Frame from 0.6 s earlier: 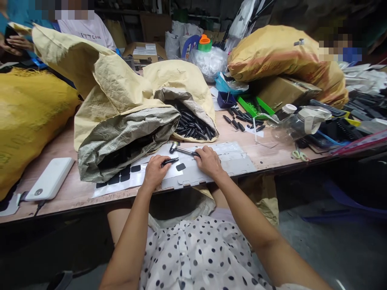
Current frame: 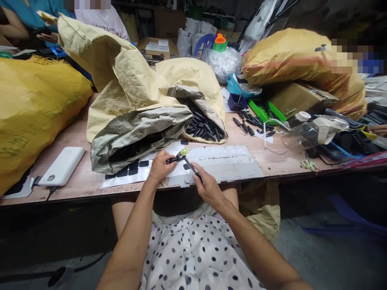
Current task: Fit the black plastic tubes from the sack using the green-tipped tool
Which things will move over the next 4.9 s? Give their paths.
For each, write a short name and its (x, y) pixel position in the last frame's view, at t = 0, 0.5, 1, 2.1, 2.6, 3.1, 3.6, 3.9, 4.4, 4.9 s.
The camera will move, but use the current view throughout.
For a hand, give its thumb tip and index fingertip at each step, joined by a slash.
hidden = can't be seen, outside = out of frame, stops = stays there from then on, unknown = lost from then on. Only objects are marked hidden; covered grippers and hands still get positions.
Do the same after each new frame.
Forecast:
small green-tipped hammer: (193, 168) (186, 168) (190, 169) (202, 153) (202, 153) (203, 153) (203, 153) (199, 156) (190, 173) (193, 174)
black plastic tube: (174, 160) (174, 159) (174, 159) (187, 206) hidden hidden hidden hidden hidden hidden
left hand: (176, 161)/(177, 158) (175, 162)/(176, 159) (175, 161)/(175, 159) (185, 208)/(185, 209) (179, 174)/(180, 178) (155, 142)/(154, 138) (178, 168)/(179, 161) (176, 167)/(177, 164) stops
right hand: (194, 175)/(188, 163) (193, 175)/(185, 162) (196, 175)/(188, 162) (202, 154)/(198, 150) (201, 154)/(198, 150) (201, 154)/(198, 150) (201, 153)/(198, 151) (201, 158)/(196, 155) (195, 178)/(185, 167) (198, 177)/(189, 167)

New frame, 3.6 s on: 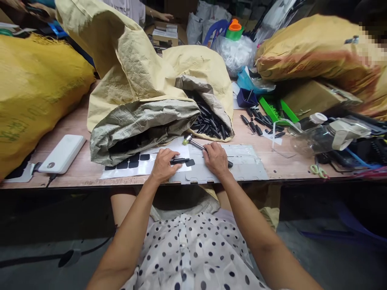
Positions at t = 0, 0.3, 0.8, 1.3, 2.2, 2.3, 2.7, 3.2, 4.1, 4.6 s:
small green-tipped hammer: (206, 151) (204, 153) (194, 170) (197, 171) (198, 146) stops
black plastic tube: (180, 161) (179, 159) (179, 159) (178, 159) (187, 176) (191, 195) hidden hidden hidden hidden
black plastic tube: hidden hidden hidden hidden hidden hidden hidden hidden (164, 155) (176, 156)
left hand: (179, 164)/(181, 157) (178, 162)/(179, 160) (178, 162)/(177, 160) (177, 162)/(178, 159) (185, 177)/(189, 175) (192, 197)/(194, 196) (176, 189)/(178, 190) (162, 156)/(162, 159) (163, 156)/(163, 154) (174, 159)/(175, 156)
right hand: (203, 150)/(201, 148) (203, 156)/(199, 151) (196, 176)/(186, 163) (200, 175)/(191, 164) (196, 145)/(192, 144) stops

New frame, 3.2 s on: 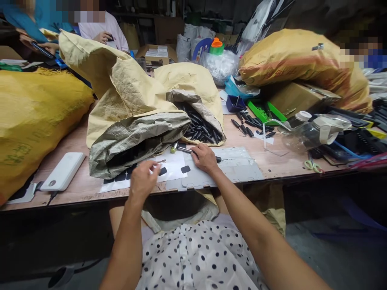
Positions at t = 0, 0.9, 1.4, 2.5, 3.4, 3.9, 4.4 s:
small green-tipped hammer: (194, 152) (194, 152) (194, 154) (194, 172) (190, 153) stops
black plastic tube: hidden (161, 164) (173, 165) (174, 165) (184, 175) hidden hidden
left hand: (159, 165)/(159, 168) (160, 165)/(160, 163) (172, 167)/(172, 164) (172, 167)/(173, 165) (182, 179)/(182, 176) unknown
right hand: (191, 152)/(188, 151) (191, 152)/(188, 151) (191, 152)/(188, 152) (195, 174)/(185, 166) (185, 151)/(182, 149) stops

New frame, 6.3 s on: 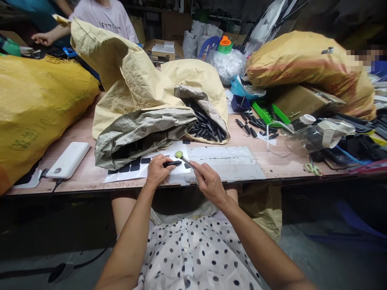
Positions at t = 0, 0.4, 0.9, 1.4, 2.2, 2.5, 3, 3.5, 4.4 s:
small green-tipped hammer: (195, 168) (195, 158) (192, 146) (192, 146) (191, 147) (192, 147) (192, 147) (191, 157) (183, 169)
black plastic tube: (172, 164) (173, 164) (173, 164) (189, 207) hidden hidden hidden hidden hidden
left hand: (172, 165)/(174, 162) (172, 166)/(173, 163) (173, 166)/(173, 163) (188, 208)/(189, 208) (139, 145)/(137, 147) (143, 142)/(138, 145) (170, 164)/(169, 159) (170, 165)/(170, 161) (167, 165)/(167, 163)
right hand: (196, 171)/(187, 162) (197, 161)/(190, 153) (188, 145)/(182, 141) (187, 146)/(182, 142) (186, 146)/(182, 141) (186, 146)/(181, 141) (186, 146)/(181, 141) (188, 158)/(181, 149) (185, 172)/(175, 163)

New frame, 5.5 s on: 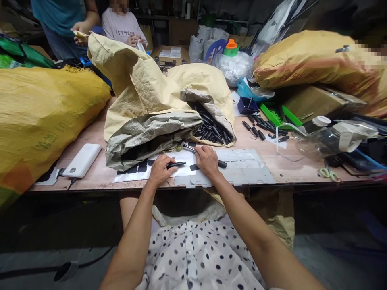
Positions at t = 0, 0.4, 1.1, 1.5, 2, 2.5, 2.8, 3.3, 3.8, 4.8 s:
small green-tipped hammer: (201, 154) (201, 154) (200, 154) (201, 155) (201, 154) (195, 169) (198, 169) (200, 173) (200, 154) (199, 153)
black plastic tube: (176, 164) (196, 205) hidden hidden hidden hidden hidden hidden hidden hidden
left hand: (175, 167)/(176, 164) (191, 204)/(194, 206) (154, 145)/(151, 148) (152, 145)/(149, 149) (177, 165)/(177, 162) (176, 166)/(178, 163) (176, 166)/(178, 163) (176, 167)/(178, 165) (177, 167)/(179, 163) (185, 175)/(185, 180)
right hand: (197, 153)/(192, 148) (196, 154)/(193, 149) (195, 153)/(192, 150) (195, 153)/(193, 150) (196, 153)/(192, 149) (195, 171)/(186, 163) (198, 171)/(189, 163) (201, 175)/(192, 167) (196, 151)/(191, 146) (194, 152)/(192, 151)

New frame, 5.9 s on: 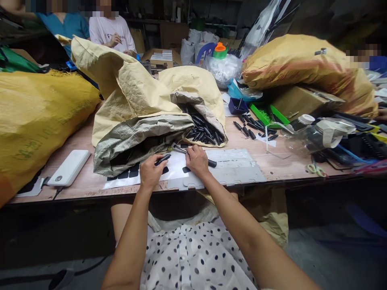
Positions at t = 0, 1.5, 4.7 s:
small green-tipped hammer: (193, 155) (193, 175) (193, 154)
black plastic tube: (162, 160) (171, 167) hidden
left hand: (164, 160)/(163, 157) (170, 168)/(172, 165) (203, 185)/(209, 178)
right hand: (187, 154)/(185, 152) (192, 174)/(184, 167) (187, 153)/(185, 151)

